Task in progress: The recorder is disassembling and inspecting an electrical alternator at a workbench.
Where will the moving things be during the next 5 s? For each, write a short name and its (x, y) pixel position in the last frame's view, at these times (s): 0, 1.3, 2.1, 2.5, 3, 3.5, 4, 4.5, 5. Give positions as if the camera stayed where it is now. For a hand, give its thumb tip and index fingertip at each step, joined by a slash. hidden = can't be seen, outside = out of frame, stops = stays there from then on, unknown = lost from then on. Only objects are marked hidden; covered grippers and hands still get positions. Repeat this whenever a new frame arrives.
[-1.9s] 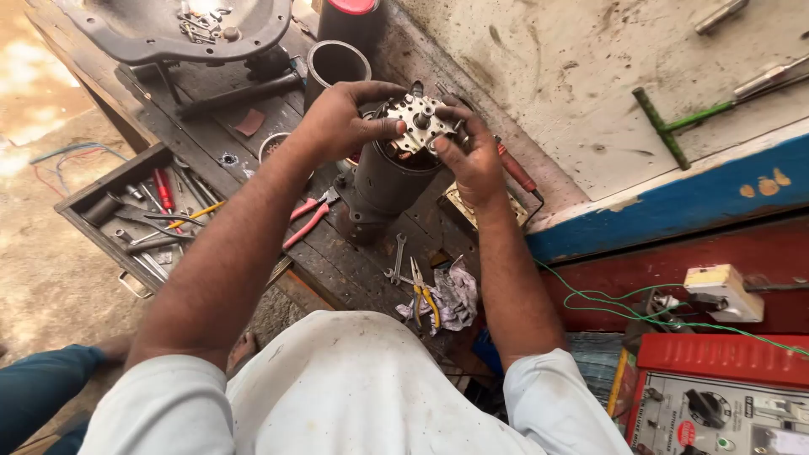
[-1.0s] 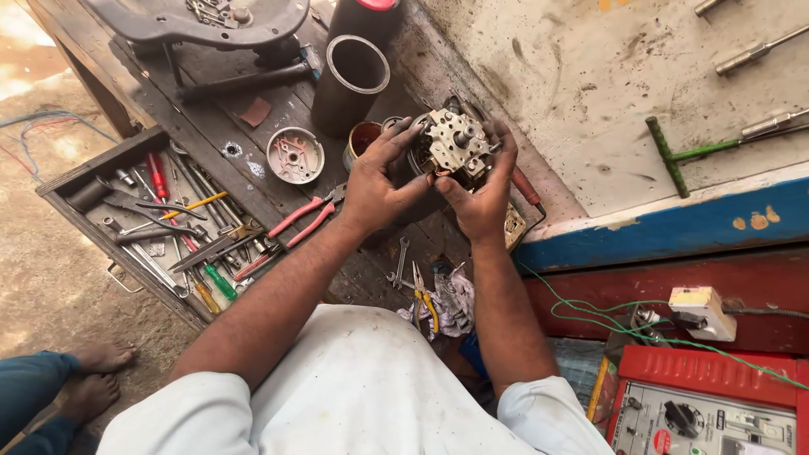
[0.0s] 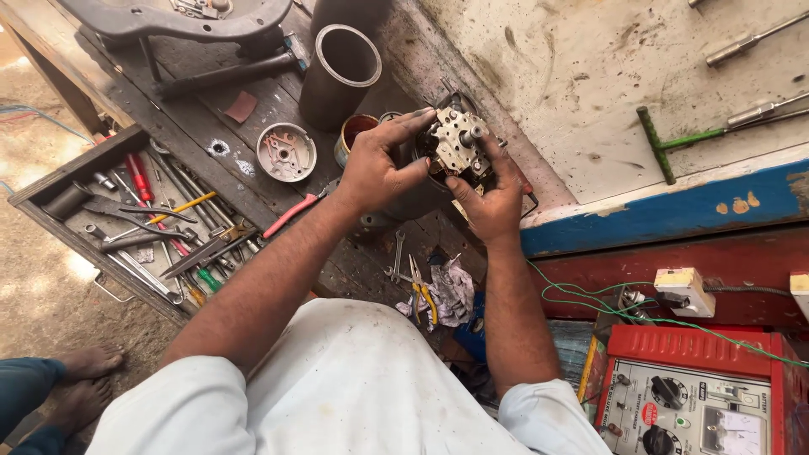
dark cylindrical motor assembly with metal brush plate: (436, 164) (427, 159) (423, 153) (423, 150) (428, 130) stops
thin metal pin: hidden hidden hidden hidden (338, 186) (301, 238) (266, 84) (252, 60) (252, 60)
left hand: (423, 164)/(431, 114) (413, 151)/(429, 94) (444, 133)/(438, 84) (445, 128)/(440, 69) (329, 147)/(340, 119) (268, 218)/(272, 198) (177, 316)/(177, 309) (198, 301)/(193, 298) outside
right hand: (449, 182)/(479, 135) (449, 194)/(478, 157) (434, 201)/(455, 153) (470, 197)/(470, 154) (399, 237)/(391, 227) (312, 257)/(313, 256) (262, 103)/(269, 108) (327, 263)/(324, 256) (376, 295)/(371, 290)

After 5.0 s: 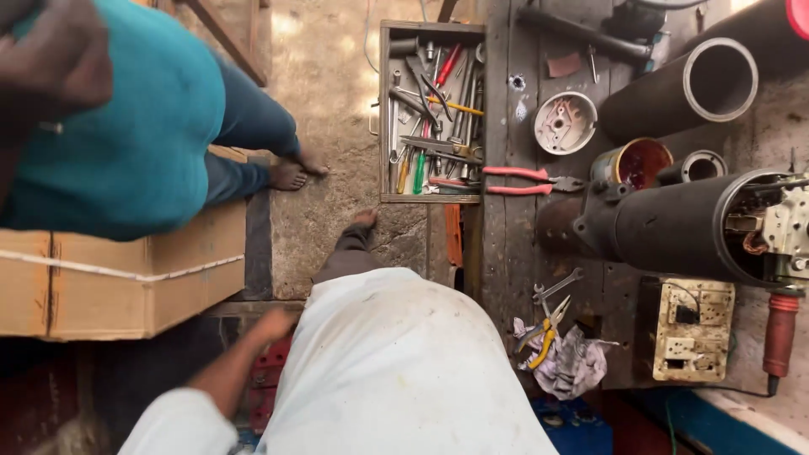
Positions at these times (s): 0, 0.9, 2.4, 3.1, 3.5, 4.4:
yellow-handled long-nose pliers: (546, 331) (546, 331) (546, 331) (546, 331) (551, 346) (566, 286)
crumpled pale pink rag: (569, 361) (569, 361) (569, 361) outside outside outside
left hand: (303, 313)/(299, 319) (285, 368)/(289, 361) (298, 217)/(299, 211) (525, 309)/(563, 324) (547, 342)/(561, 357) (524, 226)/(539, 223)
right hand: (478, 324)/(479, 316) (461, 446)/(465, 434) (493, 412)/(520, 414) outside outside outside

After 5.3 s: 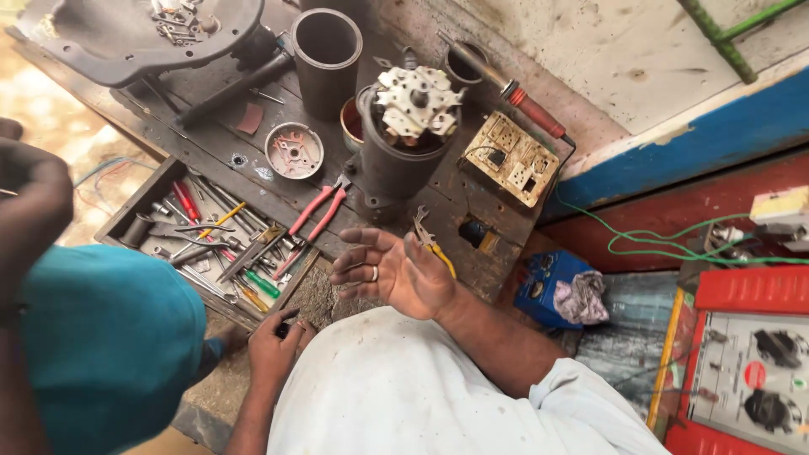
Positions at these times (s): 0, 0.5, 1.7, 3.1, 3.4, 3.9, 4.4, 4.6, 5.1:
dark cylindrical motor assembly with metal brush plate: (402, 136) (402, 136) (402, 136) (372, 130) (383, 122) (410, 120) (403, 113) (403, 112) (390, 115)
small metal coil spring: hidden hidden (350, 246) (435, 90) (432, 117) hidden hidden hidden (445, 117)
left hand: (299, 325)/(295, 311) (287, 332)/(282, 320) (356, 259)/(339, 237) (337, 131)/(343, 131) (349, 127)/(355, 122) (368, 133)/(366, 134) (359, 137)/(365, 138) (361, 133)/(368, 134) (354, 136)/(348, 139)
right hand: (415, 233)/(345, 235) (379, 236)/(316, 243) (401, 195)/(327, 221) (440, 94)/(434, 89) (429, 119)/(421, 117) (439, 127)/(433, 118) (439, 121)/(430, 118) (437, 123)/(430, 120) (452, 123)/(446, 117)

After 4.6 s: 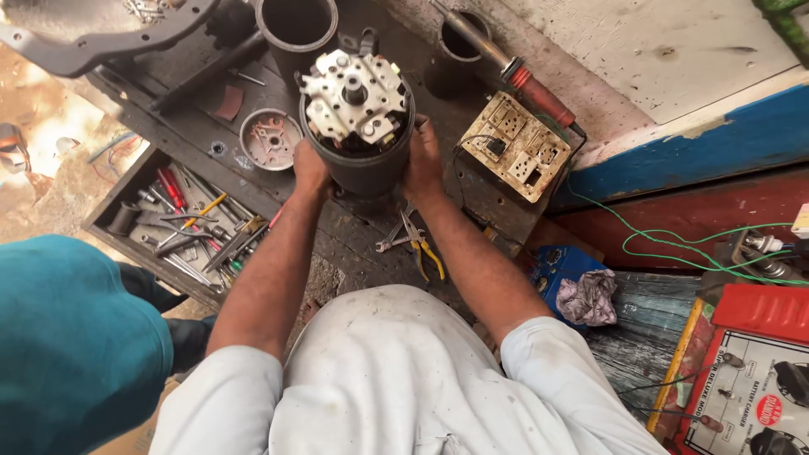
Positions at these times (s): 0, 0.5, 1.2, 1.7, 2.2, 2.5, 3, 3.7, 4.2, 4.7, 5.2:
dark cylindrical motor assembly with metal brush plate: (358, 126) (347, 126) (329, 143) (320, 143) (324, 144) (324, 143) (334, 143) (345, 139) (351, 136) (356, 128) (362, 130)
small metal coil spring: hidden (406, 132) (365, 155) (350, 160) (347, 160) (347, 160) hidden hidden hidden hidden hidden
left hand: (331, 132)/(339, 131) (325, 132)/(322, 134) (303, 138)/(287, 122) (344, 186)/(252, 54) (348, 175)/(296, 74) (348, 168)/(287, 71) (355, 168)/(299, 76) (357, 167)/(315, 64) (362, 160)/(319, 67) (348, 147)/(318, 55) (350, 142)/(329, 58)
right hand: (411, 123)/(404, 118) (414, 140)/(409, 130) (369, 168)/(384, 157) (347, 171)/(359, 155) (351, 179)/(357, 156) (355, 167)/(364, 162) (361, 161)/(370, 157) (364, 158)/(365, 88) (373, 157)/(364, 90) (404, 259)/(417, 227) (421, 263)/(424, 258)

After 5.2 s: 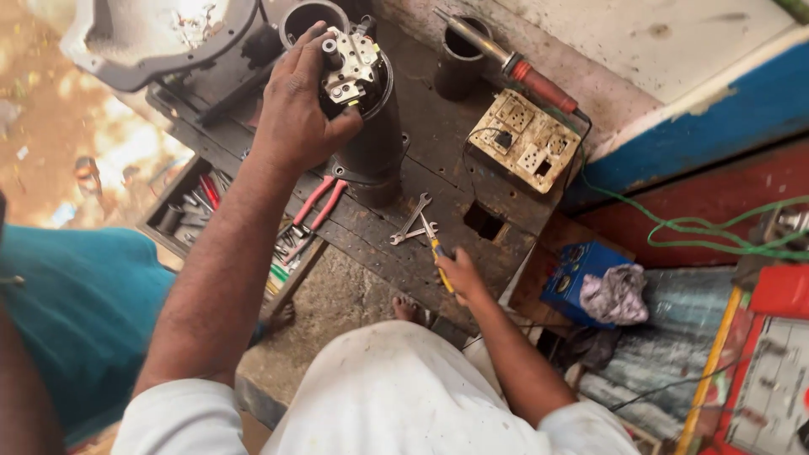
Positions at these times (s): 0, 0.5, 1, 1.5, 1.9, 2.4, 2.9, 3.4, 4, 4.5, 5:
dark cylindrical motor assembly with metal brush plate: (363, 107) (360, 107) (352, 103) (354, 101) (356, 101) (358, 99) (356, 102) (350, 109) (350, 109) (341, 102) (337, 99)
yellow-handled long-nose pliers: (439, 253) (391, 192) (385, 176) (386, 172) (390, 174) (388, 170) (386, 173) (382, 173) (413, 188) (367, 187) (371, 189)
left hand: (350, 116)/(328, 36) (345, 113)/(323, 36) (340, 113)/(315, 35) (340, 109)/(313, 29) (343, 115)/(316, 30) (344, 113)/(321, 29) (344, 113)/(319, 31) (343, 112)/(319, 37) (342, 110)/(308, 33) (345, 103)/(297, 28) (338, 105)/(295, 30)
right hand: (436, 260)/(440, 256) (415, 229)/(385, 227) (419, 189)/(396, 205) (418, 181)/(392, 198) (418, 177)/(394, 198) (409, 186)/(396, 207) (396, 193)/(388, 214) (393, 190)/(387, 210) (415, 234)/(428, 215) (414, 204)/(377, 228) (420, 208)/(385, 227)

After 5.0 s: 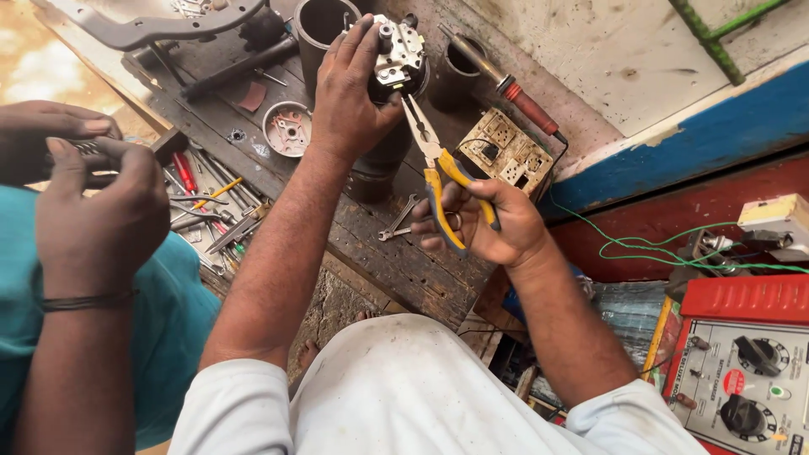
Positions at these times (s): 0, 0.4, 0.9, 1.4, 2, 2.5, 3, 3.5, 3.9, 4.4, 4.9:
dark cylindrical motor assembly with metal brush plate: (391, 88) (388, 82) (392, 79) (391, 80) (388, 81) (383, 86) (377, 87) (380, 85) (375, 83) (397, 90) (400, 102)
yellow-handled long-nose pliers: (439, 164) (421, 148) (427, 143) (432, 139) (444, 160) (447, 137) (448, 140) (436, 140) (422, 128) (474, 103) (425, 77)
left hand: (393, 93)/(374, 22) (405, 86)/(371, 21) (395, 92)/(373, 17) (402, 89)/(374, 16) (389, 99)/(406, 46) (386, 94)/(401, 46) (388, 93)/(399, 45) (387, 91)/(399, 43) (390, 89)/(396, 36) (390, 100)/(405, 49) (391, 115)/(402, 66)
right hand: (477, 185)/(445, 200) (463, 162)/(426, 181) (464, 149)/(442, 169) (464, 142)/(445, 168) (464, 185)/(437, 194) (448, 182)/(463, 153) (445, 187)/(464, 159) (431, 184)/(452, 169) (427, 171)/(450, 179) (436, 135)/(447, 129) (396, 113)/(409, 112)

